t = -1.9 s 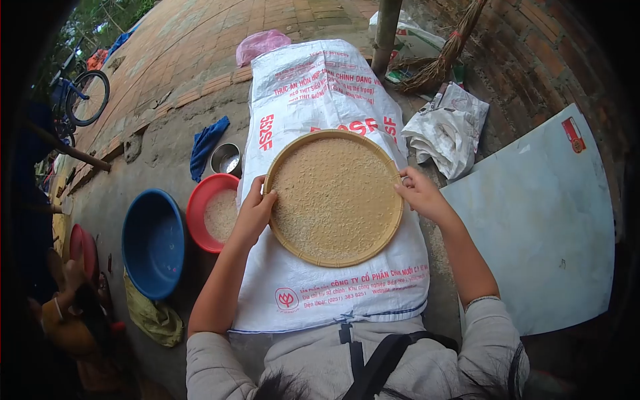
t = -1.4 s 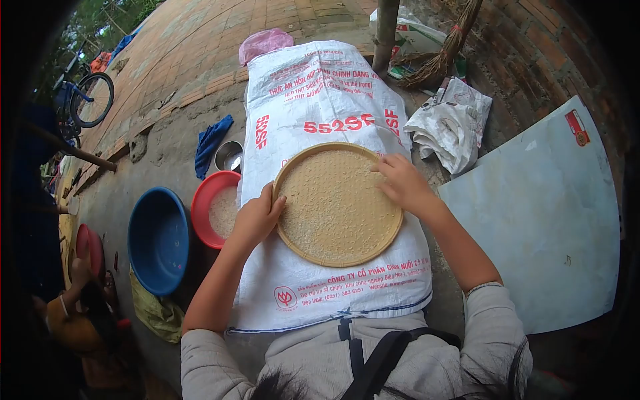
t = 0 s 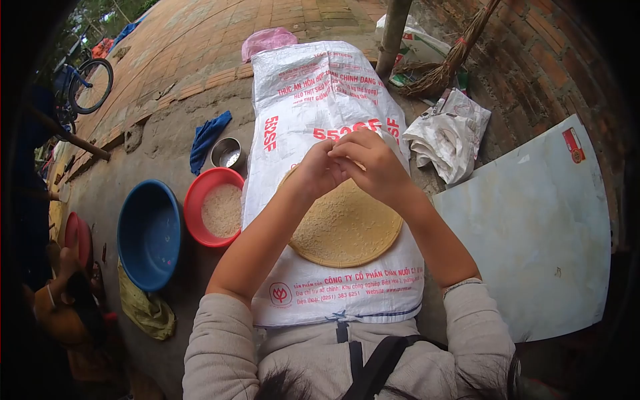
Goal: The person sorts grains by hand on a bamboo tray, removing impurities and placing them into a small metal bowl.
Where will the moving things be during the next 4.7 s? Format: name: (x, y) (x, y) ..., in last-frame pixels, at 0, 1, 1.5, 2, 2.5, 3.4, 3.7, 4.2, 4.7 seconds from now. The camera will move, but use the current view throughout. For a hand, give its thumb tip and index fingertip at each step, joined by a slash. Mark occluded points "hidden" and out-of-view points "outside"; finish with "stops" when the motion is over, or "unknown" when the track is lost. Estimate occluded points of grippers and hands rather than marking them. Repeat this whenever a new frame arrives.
round woven bamboo tray: (340, 208) (340, 208) (340, 208) (340, 208) (330, 205) (333, 212) (332, 213) (334, 211) (320, 190)
left hand: (340, 145)/(349, 147) (301, 151)/(310, 154) (293, 153)/(306, 153) (282, 150)/(294, 144) (291, 152)/(300, 149) (162, 102)/(168, 117) (171, 112)/(176, 124) (199, 141)/(202, 141) (258, 172)/(263, 168)
right hand: (348, 157)/(343, 150) (350, 181)/(348, 177) (333, 170)/(332, 160) (330, 185)/(326, 179) (366, 152)/(370, 139) (373, 162)/(371, 156) (371, 161)/(370, 155) (371, 166)/(371, 161) (362, 148)/(355, 144)

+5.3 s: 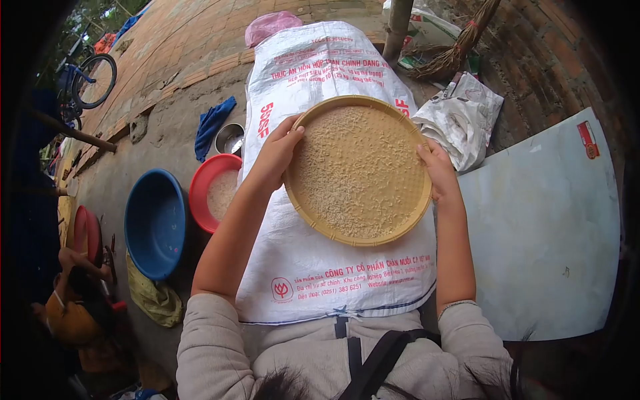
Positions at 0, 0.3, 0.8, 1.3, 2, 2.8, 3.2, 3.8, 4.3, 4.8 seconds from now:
round woven bamboo tray: (358, 170) (282, 179) (339, 182) (342, 195) stops
left hand: (297, 128)/(303, 117) (226, 142)/(234, 132) (278, 151)/(285, 142) (279, 170)/(275, 156) (339, 212)/(341, 197) (325, 155)/(334, 158) (317, 155)/(323, 159) (311, 156)/(324, 156) (286, 154)/(296, 157) (288, 156)/(298, 155)
right hand: (414, 144)/(406, 135) (343, 148)/(335, 136) (396, 145)/(390, 139) (397, 164)/(396, 153) (358, 198)/(352, 189) (371, 143)/(364, 133) (362, 178)/(362, 172) (332, 161)/(327, 157) (331, 214)/(325, 194) (309, 169)/(301, 164)

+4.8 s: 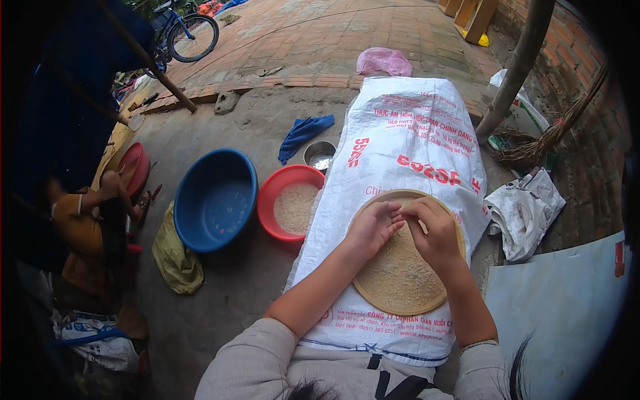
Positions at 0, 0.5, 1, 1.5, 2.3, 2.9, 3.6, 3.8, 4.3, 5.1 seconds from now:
left hand: (386, 200)/(395, 203) (372, 192)/(381, 193) (379, 191)/(390, 192) (375, 191)/(386, 191) (388, 201)/(401, 202) (385, 199)/(397, 200) (385, 198)/(397, 197) (387, 200)/(399, 199) (386, 201)/(397, 202) (345, 174)/(337, 193)
right hand: (408, 223)/(404, 216) (409, 243)/(408, 225) (412, 228)/(410, 223) (415, 227)/(416, 215) (407, 223)/(406, 210) (415, 239)/(413, 233) (419, 258)/(420, 248) (415, 239)/(415, 233) (444, 220)/(451, 206) (415, 197)/(419, 188)

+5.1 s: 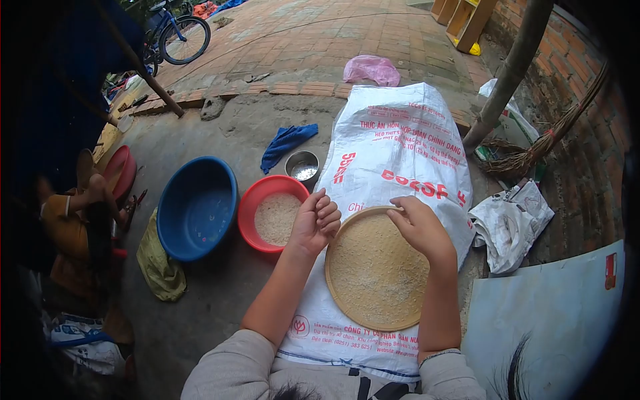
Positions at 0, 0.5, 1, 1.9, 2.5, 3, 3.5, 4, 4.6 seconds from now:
left hand: (323, 189)/(314, 210) (299, 196)/(304, 195) (307, 186)/(311, 185) (300, 167)/(303, 168) (327, 163)/(335, 161) (359, 221)/(371, 222) (322, 216)/(340, 215) (292, 228)/(310, 224) (279, 214)/(299, 204)
right hand: (394, 214)/(399, 204) (374, 251)/(378, 222) (370, 245)/(373, 214) (371, 248)/(376, 223) (389, 293)/(389, 283) (394, 268)/(393, 265) (387, 275)/(388, 263) (371, 267)/(371, 264) (393, 291)/(393, 279)

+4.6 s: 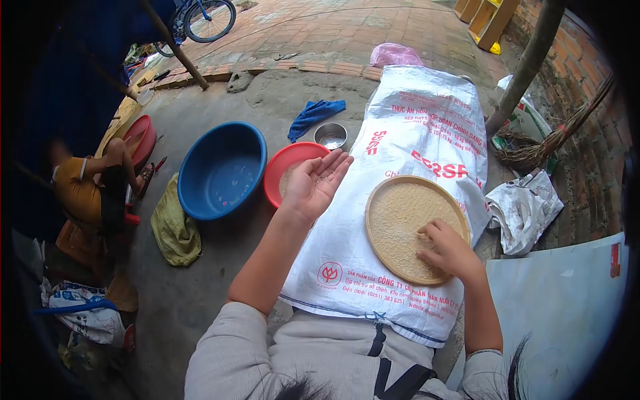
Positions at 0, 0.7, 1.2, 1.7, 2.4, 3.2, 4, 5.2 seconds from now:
left hand: (322, 159)/(341, 153) (381, 156)/(403, 157) (342, 138)/(361, 135) (391, 162)/(410, 164) (371, 164)/(387, 166) (380, 158)/(396, 160) (386, 168)/(403, 170) (388, 169)/(402, 173)
right hand: (424, 242)/(425, 230) (409, 185)/(408, 170) (416, 240)/(419, 236) (414, 186)/(415, 178) (423, 219)/(425, 215) (433, 237)/(434, 234) (432, 244)/(436, 236) (432, 250)/(437, 239)

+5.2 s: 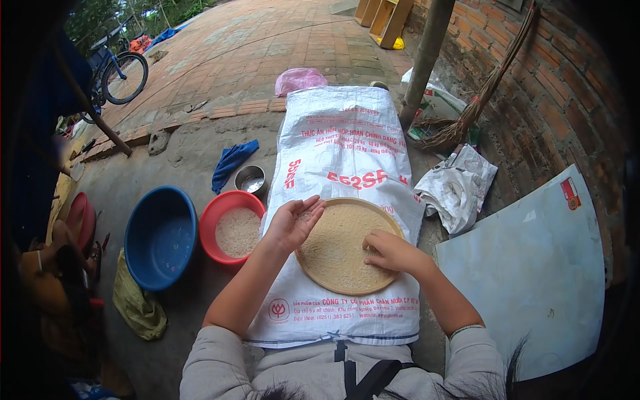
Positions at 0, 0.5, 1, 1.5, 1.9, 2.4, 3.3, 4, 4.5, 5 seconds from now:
round woven bamboo tray: (349, 246) (349, 246) (349, 246) (349, 246) (349, 244) (348, 244) (317, 220) (314, 220) (299, 219) (375, 218)
left hand: (300, 201)/(316, 200) (307, 203)/(321, 201) (323, 210)/(337, 210) (311, 190)/(325, 189) (240, 190)/(247, 187) (276, 200)/(281, 201) (256, 209)/(259, 188) (254, 207)/(259, 188) (243, 208)/(248, 190) (317, 198)/(318, 182)
right hand: (367, 261)/(368, 249) (368, 256)/(368, 253) (364, 217)/(365, 214) (381, 190)/(381, 183) (389, 212)/(393, 211) (392, 223)/(391, 223) (380, 191)/(368, 184) (378, 195)/(369, 184) (363, 195)/(358, 183) (429, 201)/(423, 191)

